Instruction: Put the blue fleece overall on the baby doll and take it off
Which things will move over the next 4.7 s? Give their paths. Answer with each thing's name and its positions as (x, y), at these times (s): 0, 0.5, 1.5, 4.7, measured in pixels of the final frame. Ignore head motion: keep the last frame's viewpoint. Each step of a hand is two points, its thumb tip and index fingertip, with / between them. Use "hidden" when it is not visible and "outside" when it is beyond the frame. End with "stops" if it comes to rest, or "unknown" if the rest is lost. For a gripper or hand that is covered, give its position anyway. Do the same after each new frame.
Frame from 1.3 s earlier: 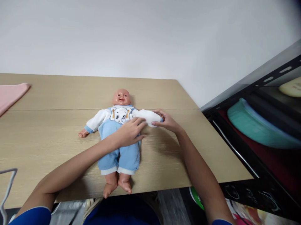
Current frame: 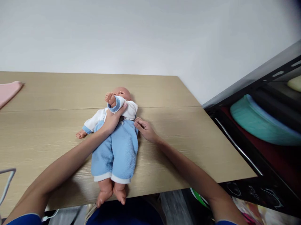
baby doll in white clothes: (119, 130) (119, 127) (101, 118) hidden
blue fleece overall: (119, 145) (117, 142) (99, 140) hidden
left hand: (128, 103)/(126, 102) (115, 96)/(117, 98) (83, 90)/(100, 95) unknown
right hand: (134, 123)/(136, 128) (131, 117)/(130, 119) (111, 130)/(113, 124) (130, 136)/(126, 124)

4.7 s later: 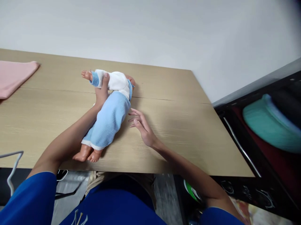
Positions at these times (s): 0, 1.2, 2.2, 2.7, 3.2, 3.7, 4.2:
baby doll in white clothes: hidden (123, 110) (140, 168) outside (102, 223) (105, 224) (111, 217)
blue fleece overall: hidden (120, 121) (141, 191) (129, 221) (128, 195) (133, 201) (135, 193)
right hand: (133, 119)/(131, 109) (154, 105)/(144, 114) (193, 195)/(180, 165) outside outside outside outside

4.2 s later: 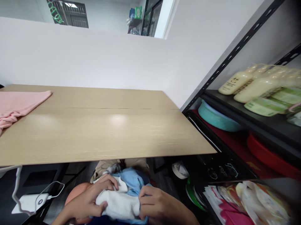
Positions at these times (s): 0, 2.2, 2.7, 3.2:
blue fleece overall: (133, 181) (137, 189) stops
right hand: (139, 224)/(143, 222) (104, 174)/(108, 175) unknown

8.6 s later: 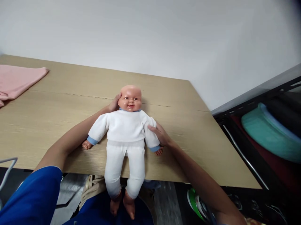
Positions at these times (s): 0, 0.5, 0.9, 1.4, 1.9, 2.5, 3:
baby doll in white clothes: (126, 137) (128, 129) (128, 121) stops
left hand: (120, 91)/(133, 101) (126, 84)/(137, 94) (125, 80)/(135, 88) (128, 81)/(137, 90) stops
right hand: (146, 125)/(142, 122) (151, 122)/(147, 117) (151, 123)/(150, 118) stops

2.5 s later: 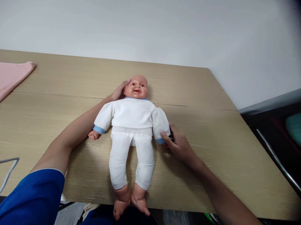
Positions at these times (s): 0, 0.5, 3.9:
baby doll in white clothes: (132, 126) (132, 126) (130, 119)
right hand: (160, 131)/(160, 125) (161, 131)/(160, 125) (158, 125)/(157, 120)

